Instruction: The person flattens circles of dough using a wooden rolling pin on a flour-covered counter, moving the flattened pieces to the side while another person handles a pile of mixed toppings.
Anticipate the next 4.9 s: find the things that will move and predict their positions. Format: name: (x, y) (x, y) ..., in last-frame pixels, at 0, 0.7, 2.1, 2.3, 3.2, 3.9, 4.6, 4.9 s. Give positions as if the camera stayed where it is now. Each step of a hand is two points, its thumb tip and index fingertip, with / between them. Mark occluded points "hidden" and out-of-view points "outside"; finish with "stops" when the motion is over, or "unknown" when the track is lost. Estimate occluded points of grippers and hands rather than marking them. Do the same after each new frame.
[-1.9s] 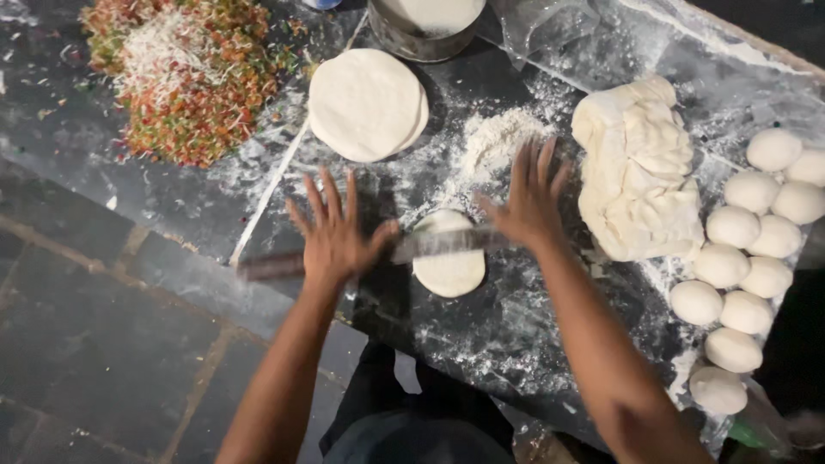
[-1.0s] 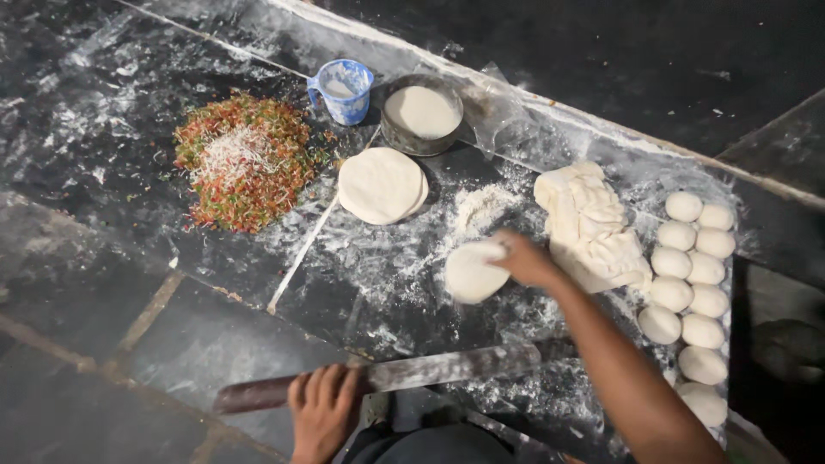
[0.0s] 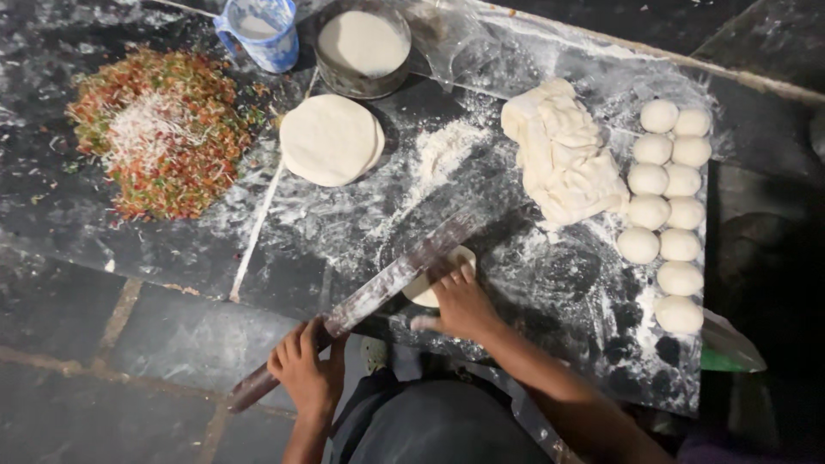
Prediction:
dark wooden rolling pin: (358, 309) (373, 261) (371, 355) (352, 351) (370, 279) (399, 344) (338, 329) (351, 316)
flat dough circle: (440, 276) (430, 261) (445, 257) (431, 181) (427, 253) (445, 275) (441, 260) (441, 260)
left hand: (344, 336)/(317, 318) (362, 220)/(315, 188) (358, 376)/(345, 345) (330, 373)/(304, 355) (358, 253)/(310, 220) (387, 361)/(386, 327) (325, 345)/(307, 327) (342, 335)/(322, 313)
right hand: (422, 312)/(435, 264) (443, 190)/(465, 148) (450, 234)/(442, 221) (439, 215)/(424, 200) (431, 189)/(444, 151) (460, 268)/(464, 240) (472, 280)/(467, 263) (488, 248)/(485, 235)

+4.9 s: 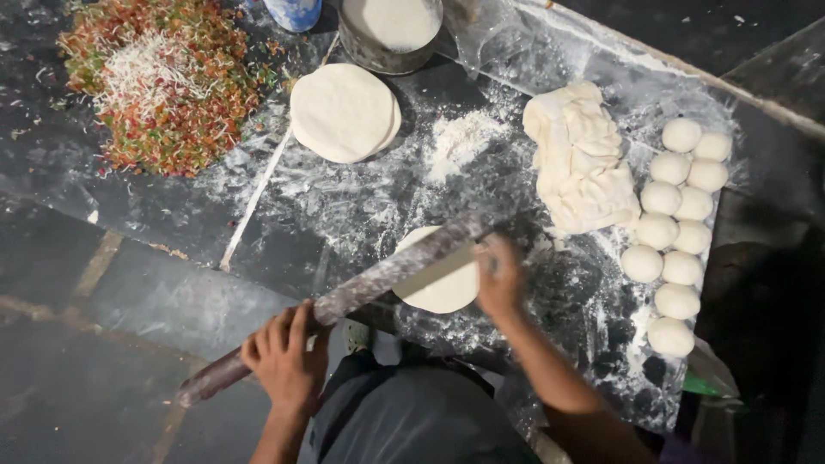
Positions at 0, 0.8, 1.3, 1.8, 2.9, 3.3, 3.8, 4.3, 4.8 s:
dark wooden rolling pin: (335, 307) (380, 238) (383, 255) (377, 303) (380, 289) (391, 194) (396, 275) (394, 288) (391, 290)
flat dough circle: (437, 269) (437, 269) (437, 269) (438, 253) (448, 234) (448, 234) (448, 234) (456, 208) (371, 119)
left hand: (324, 325)/(305, 302) (378, 191)/(338, 144) (379, 244)/(343, 191) (361, 314)/(365, 283) (373, 307)/(362, 273) (380, 136)/(345, 87) (382, 291)/(362, 254) (370, 302)/(374, 276) (387, 308)/(378, 276)
right hand: (481, 251)/(480, 238) (486, 204)/(502, 179) (457, 214)/(486, 172) (454, 239)/(462, 211) (523, 248)/(545, 219) (504, 121)/(519, 100) (470, 279)/(492, 239) (471, 199)/(471, 170) (383, 87)/(372, 72)

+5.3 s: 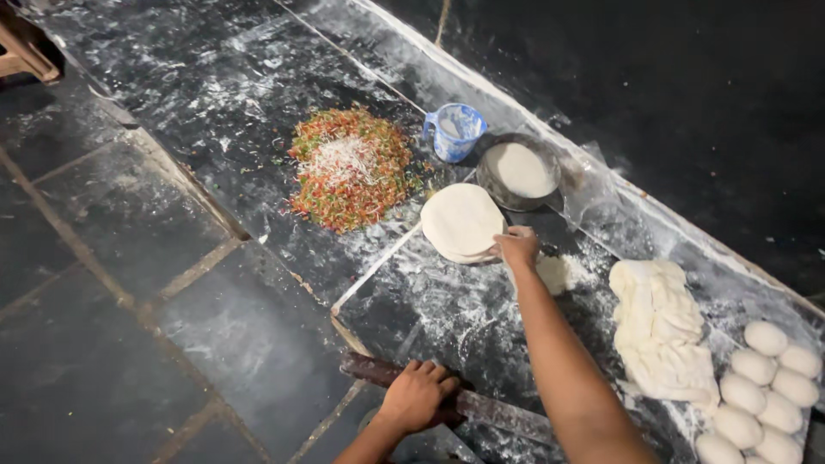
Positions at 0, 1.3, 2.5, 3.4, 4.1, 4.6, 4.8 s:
dark wooden rolling pin: (458, 402) (471, 406) (473, 413) (434, 407) (454, 418) (450, 415) (434, 418)
flat dough circle: (463, 220) (470, 227) (470, 226) (453, 240) stops
left hand: (456, 418)/(455, 386) (464, 418)/(460, 389) (464, 422)/(461, 394) (449, 428)/(448, 392) (438, 429)/(440, 393) (434, 433)/(444, 392) (417, 428)/(434, 392)
right hand: (494, 236)/(506, 226) (468, 267)/(471, 252) (471, 261)/(478, 239) (470, 269)/(470, 259) (470, 271)/(476, 253) (460, 263)/(468, 256) (462, 264)/(473, 252)

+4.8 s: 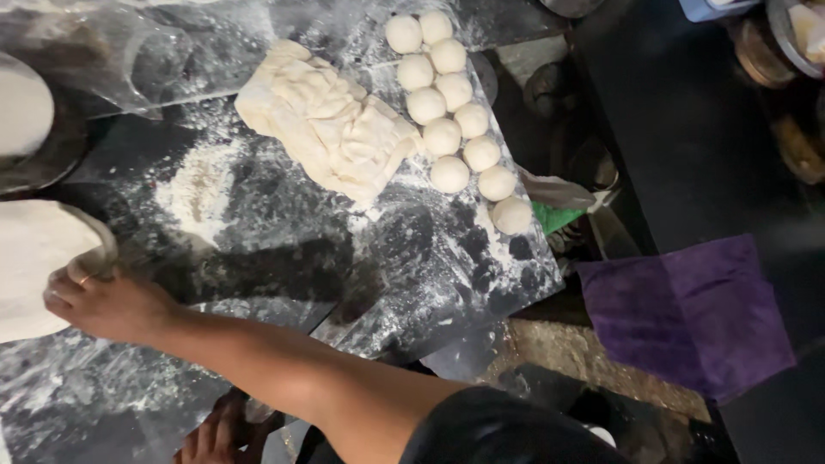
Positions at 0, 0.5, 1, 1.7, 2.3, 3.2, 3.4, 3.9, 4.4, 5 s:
dark wooden rolling pin: (264, 406) (264, 415) (255, 415) (270, 418) (237, 439) outside outside outside (202, 408) (214, 443)
round piece of dough: (512, 215) (512, 215) (512, 215) (501, 231) (181, 264) (148, 268) (136, 293) (219, 352) (178, 362) (178, 362)
left hand: (262, 432)/(237, 397) (266, 421)/(240, 393) (265, 429)/(245, 401) (264, 444)/(228, 426) (246, 463)/(206, 440) outside outside outside (193, 418)/(135, 395) outside/(186, 456)
right hand: (65, 303)/(51, 281) (458, 288)/(495, 287) (481, 263)/(516, 241) (486, 228)/(527, 193) (223, 262)/(193, 224) (191, 252)/(175, 223) (204, 273)/(165, 260) (254, 350)/(265, 314) (266, 270)/(238, 224) (304, 365)/(290, 308)

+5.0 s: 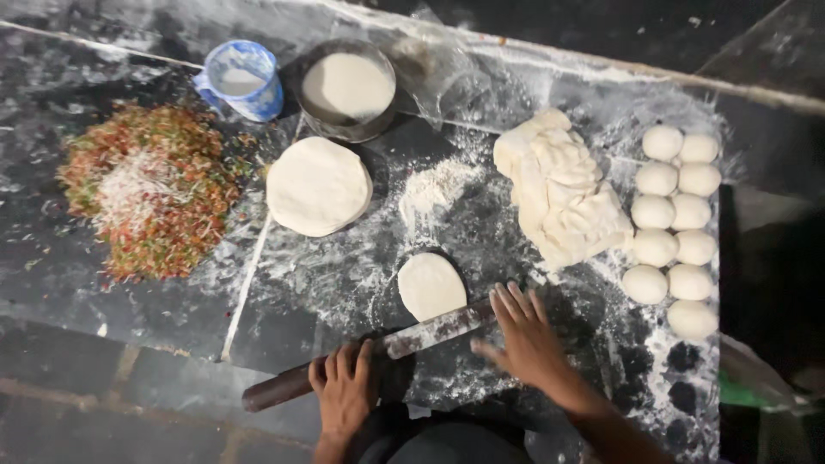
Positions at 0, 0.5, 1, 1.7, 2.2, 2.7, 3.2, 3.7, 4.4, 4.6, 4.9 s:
dark wooden rolling pin: (387, 348) (348, 394) (330, 381) (374, 359) (366, 400) (378, 395) (365, 416) (338, 411) (339, 409) (343, 400) (335, 399)
round piece of dough: (432, 287) (465, 260) (448, 292) (411, 336) (411, 336) (411, 336) (428, 334) (483, 204) (472, 306) (485, 311) (474, 305)
left hand: (372, 374)/(367, 342) (336, 412)/(315, 400) (323, 404)/(293, 401) (362, 360)/(327, 324) (382, 428)/(321, 384) (387, 416)/(331, 373) (348, 426)/(337, 413) (326, 436)/(287, 439) (339, 433)/(299, 426) (339, 426)/(300, 422) (338, 424)/(297, 422)
right hand: (474, 343)/(491, 292) (472, 236)/(469, 218) (438, 339)/(439, 326) (444, 274)/(456, 227) (451, 371)/(460, 301) (453, 384)/(466, 305) (424, 304)/(414, 295) (485, 227)/(479, 205) (436, 315)/(449, 257) (438, 331)/(434, 300) (493, 288)/(502, 280)

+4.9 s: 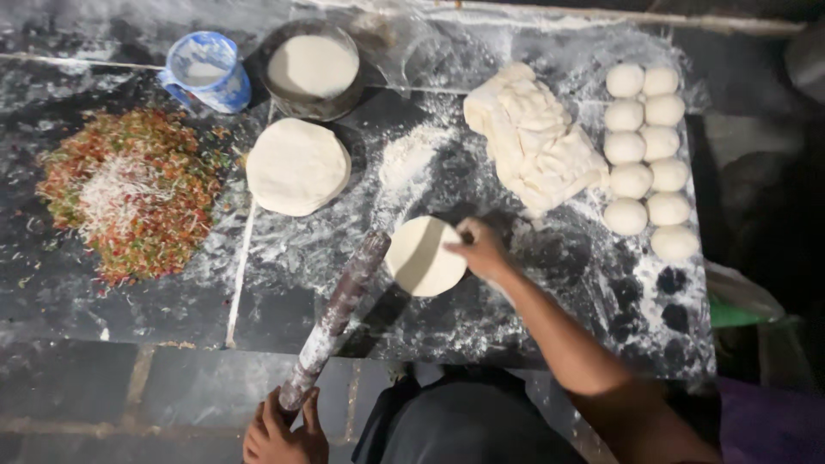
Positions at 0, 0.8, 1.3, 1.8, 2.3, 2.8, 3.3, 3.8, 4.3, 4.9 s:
dark wooden rolling pin: (309, 367) (319, 360) (357, 361) (328, 363) (326, 327) (345, 382) (311, 449) (303, 400) (373, 363) (362, 316)
round piece of dough: (427, 255) (405, 284) (379, 312) (379, 312) (379, 312) (379, 312) (417, 250) (412, 306) (416, 286) (416, 286)
left hand: (315, 390)/(274, 392) (330, 387)/(299, 387) (353, 383)/(334, 354) (293, 345)/(244, 335) (280, 290)/(228, 268) (345, 396)/(324, 375) outside/(265, 460) (303, 434)/(260, 433) (370, 384)/(351, 354) (346, 285)/(286, 264)
right hand: (447, 244)/(455, 236) (395, 317)/(406, 294) (447, 288)/(453, 247) (376, 275)/(391, 216) (381, 228)/(388, 182) (425, 321)/(437, 287) (448, 234)/(450, 219) (394, 363)/(387, 331) (487, 270)/(496, 228) (430, 226)/(436, 181)

